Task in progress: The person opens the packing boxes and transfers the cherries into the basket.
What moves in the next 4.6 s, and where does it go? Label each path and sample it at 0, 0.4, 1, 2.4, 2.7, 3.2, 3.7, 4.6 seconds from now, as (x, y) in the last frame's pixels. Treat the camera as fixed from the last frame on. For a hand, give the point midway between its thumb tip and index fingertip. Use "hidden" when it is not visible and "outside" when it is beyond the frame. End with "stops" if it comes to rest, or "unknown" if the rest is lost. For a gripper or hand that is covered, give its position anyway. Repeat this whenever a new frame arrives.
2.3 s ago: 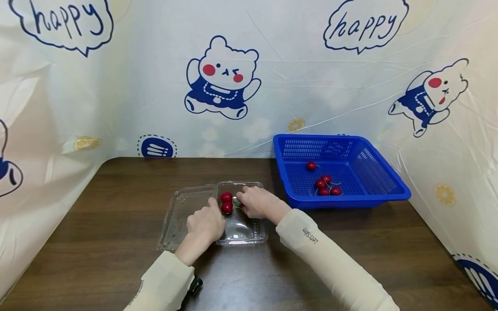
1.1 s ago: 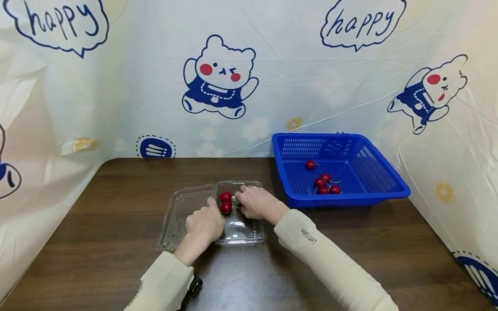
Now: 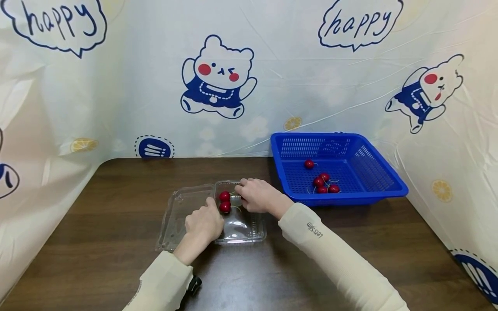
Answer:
red cherry: hidden (244, 190) (250, 178) (302, 154) (309, 154) (320, 156) (326, 158) (331, 168)
right hand: (234, 198) (236, 192) (240, 181) (289, 157) (295, 157) (308, 159) (314, 161) (320, 173)

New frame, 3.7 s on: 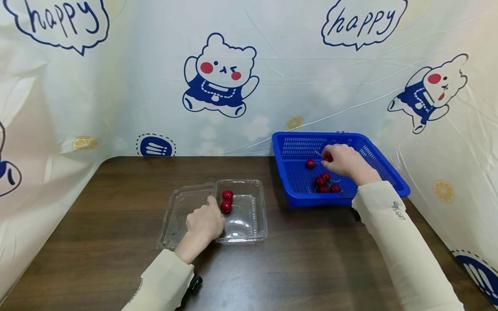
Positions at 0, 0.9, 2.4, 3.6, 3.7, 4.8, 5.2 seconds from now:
red cherry: (328, 157) (333, 167) (324, 184) stops
right hand: (316, 161) (322, 172) (320, 178) (302, 169) (299, 167) (242, 175) (234, 189)

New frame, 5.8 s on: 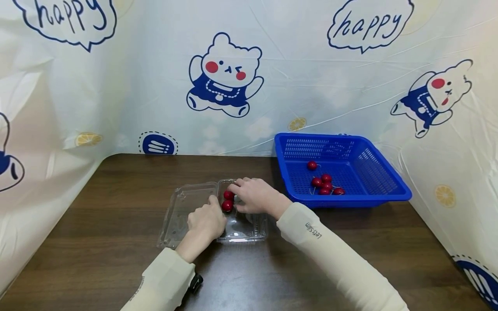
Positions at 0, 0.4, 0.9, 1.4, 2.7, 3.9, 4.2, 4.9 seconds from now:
red cherry: (227, 206) (227, 206) (229, 207) (228, 208) (232, 206) (248, 179) (255, 171) (272, 161)
right hand: (225, 200) (222, 206) (223, 208) (220, 211) (224, 208) (238, 183) (244, 174) (260, 163)

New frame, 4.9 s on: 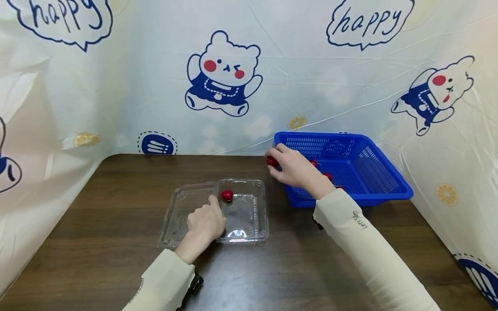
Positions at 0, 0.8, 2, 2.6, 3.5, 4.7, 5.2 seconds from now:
red cherry: (272, 161) (298, 159) (319, 166) (321, 173) (323, 177) (317, 178) (317, 178)
right hand: (260, 163) (286, 160) (307, 168) (308, 176) (312, 181) (309, 174) (298, 168)

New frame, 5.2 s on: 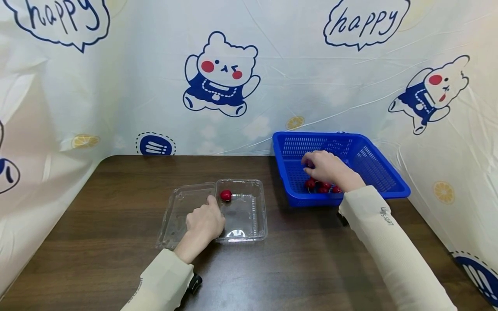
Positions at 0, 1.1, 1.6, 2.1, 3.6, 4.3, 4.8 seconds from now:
right hand: (296, 167) (254, 167) (235, 181) (222, 191) (220, 205) stops

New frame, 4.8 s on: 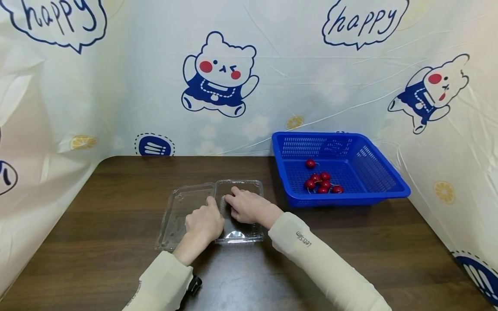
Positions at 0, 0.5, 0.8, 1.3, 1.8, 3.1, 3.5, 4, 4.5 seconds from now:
red cherry: hidden hidden hidden (232, 199) (232, 196) (244, 176) (251, 171) (262, 165) (273, 159)
right hand: (222, 207) (224, 206) (225, 203) (224, 201) (223, 198) (233, 179) (242, 174) (252, 168) (264, 162)

